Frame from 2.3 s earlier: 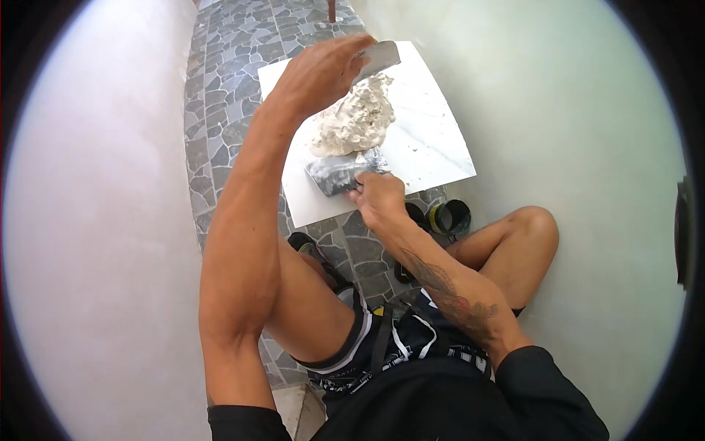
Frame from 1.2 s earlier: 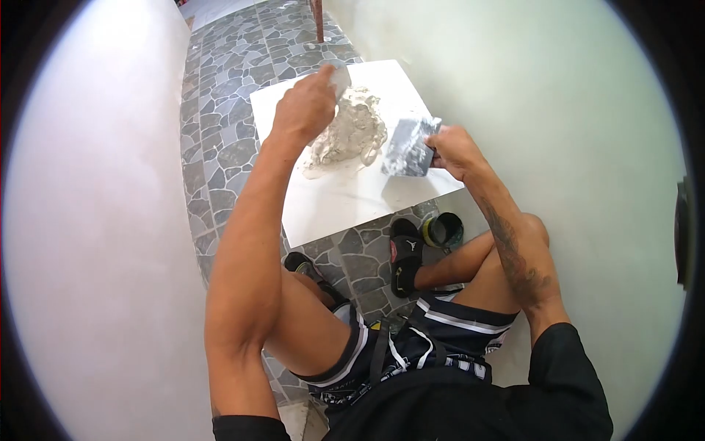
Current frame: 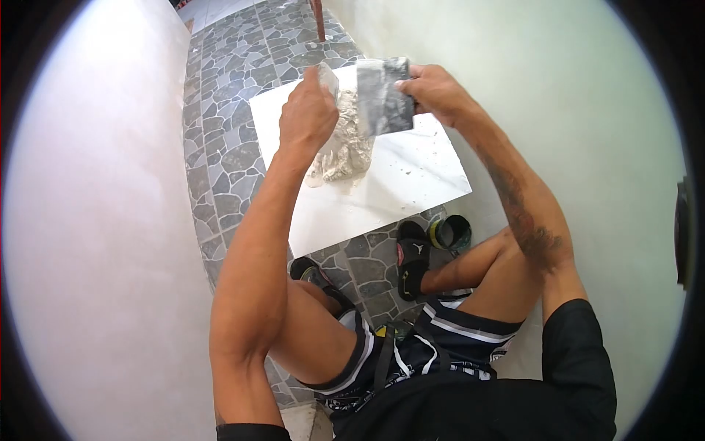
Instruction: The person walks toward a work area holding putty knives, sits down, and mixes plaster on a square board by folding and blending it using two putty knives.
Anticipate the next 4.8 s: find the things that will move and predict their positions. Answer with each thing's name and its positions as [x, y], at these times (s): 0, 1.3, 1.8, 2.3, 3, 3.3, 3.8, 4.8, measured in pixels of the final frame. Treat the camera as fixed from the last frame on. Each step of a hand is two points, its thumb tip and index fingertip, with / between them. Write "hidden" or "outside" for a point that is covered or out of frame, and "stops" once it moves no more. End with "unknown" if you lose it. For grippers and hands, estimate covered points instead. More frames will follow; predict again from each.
pale plaster-coated putty knife: [329, 88] [341, 84] [307, 108] [313, 104] [323, 92] [298, 109] [260, 96] [308, 101]
dark metal putty knife: [386, 96] [372, 94] [395, 82] [358, 82] [364, 92] [386, 76] [318, 94] [381, 96]
mound of white plaster: [344, 143] [344, 143] [344, 143] [351, 134] [355, 144] [355, 144] [346, 139] [365, 147]
left hand: [324, 89]/[315, 77] [333, 77]/[315, 68] [288, 93]/[277, 93] [295, 89]/[279, 93] [317, 89]/[296, 88] [279, 96]/[270, 93] [236, 83]/[238, 84] [290, 82]/[276, 72]
right hand: [396, 83]/[388, 83] [377, 77]/[368, 75] [398, 68]/[391, 68] [353, 68]/[339, 66] [373, 72]/[366, 72] [392, 61]/[386, 63] [303, 90]/[295, 95] [399, 89]/[401, 94]

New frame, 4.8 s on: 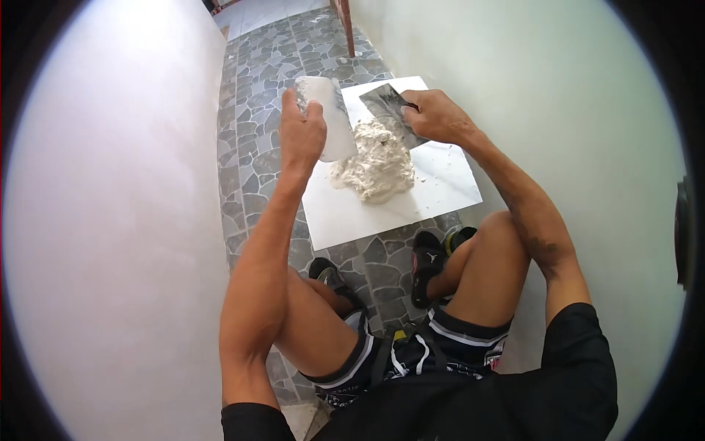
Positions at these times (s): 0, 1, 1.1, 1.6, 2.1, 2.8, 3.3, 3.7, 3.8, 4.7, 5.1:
pale plaster-coated putty knife: [328, 118] [373, 96] [376, 95] [375, 118] [369, 118] [344, 95] [368, 103] [352, 117] [339, 117] [315, 120] [314, 121]
dark metal putty knife: [392, 115] [429, 97] [438, 91] [438, 101] [412, 112] [392, 110] [392, 110] [396, 102] [391, 104] [375, 151] [362, 149]
left hand: [313, 101]/[303, 92] [363, 97]/[358, 79] [363, 100]/[360, 83] [347, 118]/[356, 111] [343, 118]/[357, 109] [331, 100]/[326, 86] [361, 100]/[362, 86] [349, 102]/[341, 90] [327, 92]/[316, 81] [292, 100]/[294, 104] [294, 103]/[294, 107]
right hand: [407, 109]/[410, 113] [443, 93]/[440, 96] [457, 91]/[453, 89] [470, 104]/[461, 92] [448, 114]/[435, 106] [426, 109]/[409, 104] [411, 117]/[404, 111] [433, 107]/[420, 101] [433, 118]/[421, 110] [408, 163]/[398, 150] [401, 164]/[380, 150]

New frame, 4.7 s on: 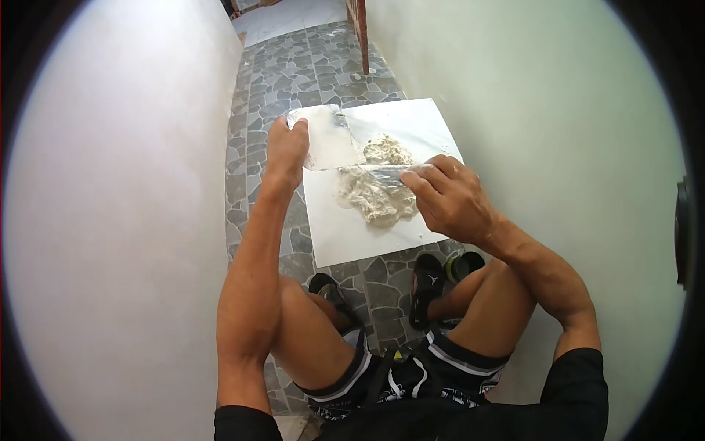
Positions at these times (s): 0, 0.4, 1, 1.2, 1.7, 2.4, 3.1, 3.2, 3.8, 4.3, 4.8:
pale plaster-coated putty knife: [327, 138] [326, 138] [355, 157] [351, 146] [362, 138] [389, 148] [371, 150] [368, 152] [365, 144] [344, 141] [328, 162]
dark metal putty knife: [386, 175] [373, 173] [395, 123] [422, 122] [421, 133] [417, 129] [417, 153] [419, 161] [416, 119] [413, 145] [394, 141]
left hand: [305, 116]/[307, 119] [308, 119]/[307, 122] [342, 125]/[338, 126] [342, 126]/[340, 119] [335, 147]/[345, 145] [356, 152]/[364, 143] [354, 122]/[363, 125] [350, 126]/[358, 129] [348, 125]/[359, 131] [317, 114]/[315, 114] [319, 126]/[317, 121]
right hand: [418, 190]/[409, 177] [410, 189]/[391, 175] [428, 143]/[416, 129] [444, 130]/[438, 115] [459, 144]/[452, 134] [442, 134]/[432, 122] [425, 135]/[416, 143] [427, 142]/[419, 150] [442, 139]/[432, 119] [448, 158]/[431, 146] [420, 151]/[403, 143]

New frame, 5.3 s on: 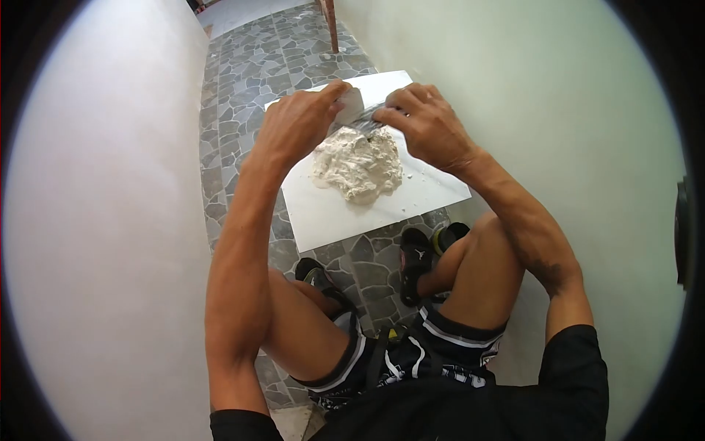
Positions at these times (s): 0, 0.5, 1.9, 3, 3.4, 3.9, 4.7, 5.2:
pale plaster-coated putty knife: [346, 107] [310, 117] [320, 138] [360, 117] [352, 98] [348, 103] [331, 96] [340, 110]
dark metal putty knife: [370, 119] [454, 131] [432, 173] [387, 124] [396, 216] [369, 171] [430, 152] [395, 140]
mound of white plaster: [358, 164] [358, 164] [358, 164] [358, 164] [358, 164] [352, 152] [351, 154] [358, 154]
left hand: [340, 104]/[342, 89] [302, 86]/[294, 73] [309, 106]/[294, 95] [360, 108]/[358, 85] [345, 102]/[347, 78] [342, 105]/[347, 79] [327, 95]/[320, 72] [333, 93]/[320, 72]
right hand: [396, 122]/[384, 118] [459, 120]/[456, 120] [439, 169]/[439, 170] [394, 115]/[391, 113] [406, 210]/[406, 204] [382, 162]/[378, 160] [436, 140]/[434, 141] [397, 126]/[394, 127]

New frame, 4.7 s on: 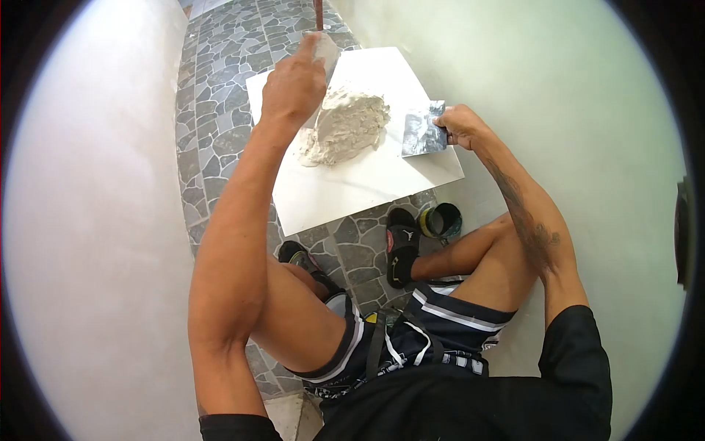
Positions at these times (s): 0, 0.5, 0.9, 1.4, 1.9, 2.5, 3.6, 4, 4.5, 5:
pale plaster-coated putty knife: [325, 64] [334, 78] [350, 75] [287, 85] [252, 81] [231, 78] [353, 49] [357, 55] [370, 89] [350, 61]
dark metal putty knife: [424, 129] [389, 114] [374, 95] [406, 67] [325, 70] [303, 98] [379, 64] [440, 104] [431, 95] [384, 73]
mound of white plaster: [345, 126] [350, 128] [342, 132] [342, 132] [334, 122] [335, 113] [355, 123] stops
left hand: [321, 62]/[314, 38] [328, 60]/[314, 39] [348, 67]/[337, 45] [268, 60]/[251, 54] [231, 58]/[223, 57] [203, 56]/[199, 57] [358, 51]/[336, 30] [346, 52]/[340, 35] [327, 90]/[340, 82] [322, 65]/[328, 52]
right hand: [430, 116]/[428, 117] [392, 99]/[388, 101] [377, 81]/[370, 84] [414, 56]/[407, 56] [322, 62]/[311, 63] [310, 84]/[306, 92] [385, 62]/[385, 64] [457, 97]/[448, 99] [468, 107]/[458, 95] [415, 74]/[397, 66]

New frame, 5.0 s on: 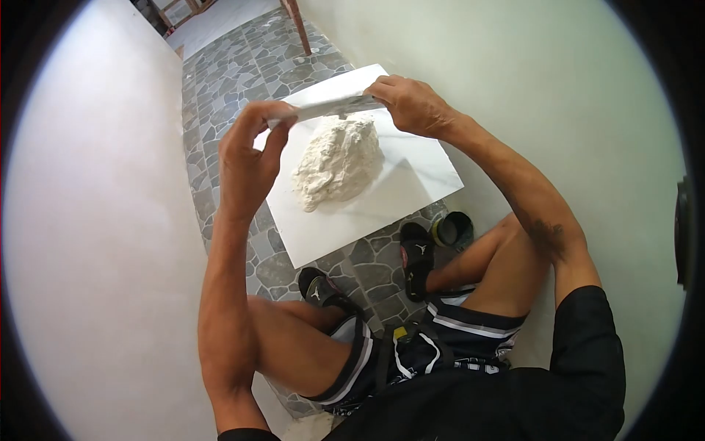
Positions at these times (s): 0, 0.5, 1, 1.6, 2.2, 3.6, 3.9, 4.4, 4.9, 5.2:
pale plaster-coated putty knife: [311, 111] [322, 107] [315, 110] [282, 103] [311, 98] [237, 126] [244, 117] [327, 127] [292, 103] [278, 123]
dark metal putty knife: [358, 105] [342, 115] [385, 83] [373, 106] [362, 127] [312, 214] [328, 191] [329, 152] [395, 185] [366, 181]
mound of white plaster: [338, 161] [338, 161] [338, 161] [338, 161] [338, 161] [328, 162] [329, 154] [318, 163] [323, 158] [328, 152]
left hand: [286, 121]/[287, 109] [312, 111]/[316, 90] [295, 114]/[299, 101] [267, 103]/[261, 91] [309, 96]/[299, 81] [221, 114]/[212, 104] [235, 119]/[229, 102] [319, 125]/[322, 105] [287, 93]/[281, 78] [260, 98]/[245, 92]
right hand: [389, 99]/[369, 94] [377, 103]/[358, 100] [420, 80]/[407, 71] [391, 97]/[389, 98] [378, 117]/[380, 120] [318, 221]/[320, 217] [336, 192]/[338, 188] [333, 142]/[331, 144] [407, 174]/[407, 176] [376, 170]/[376, 171]

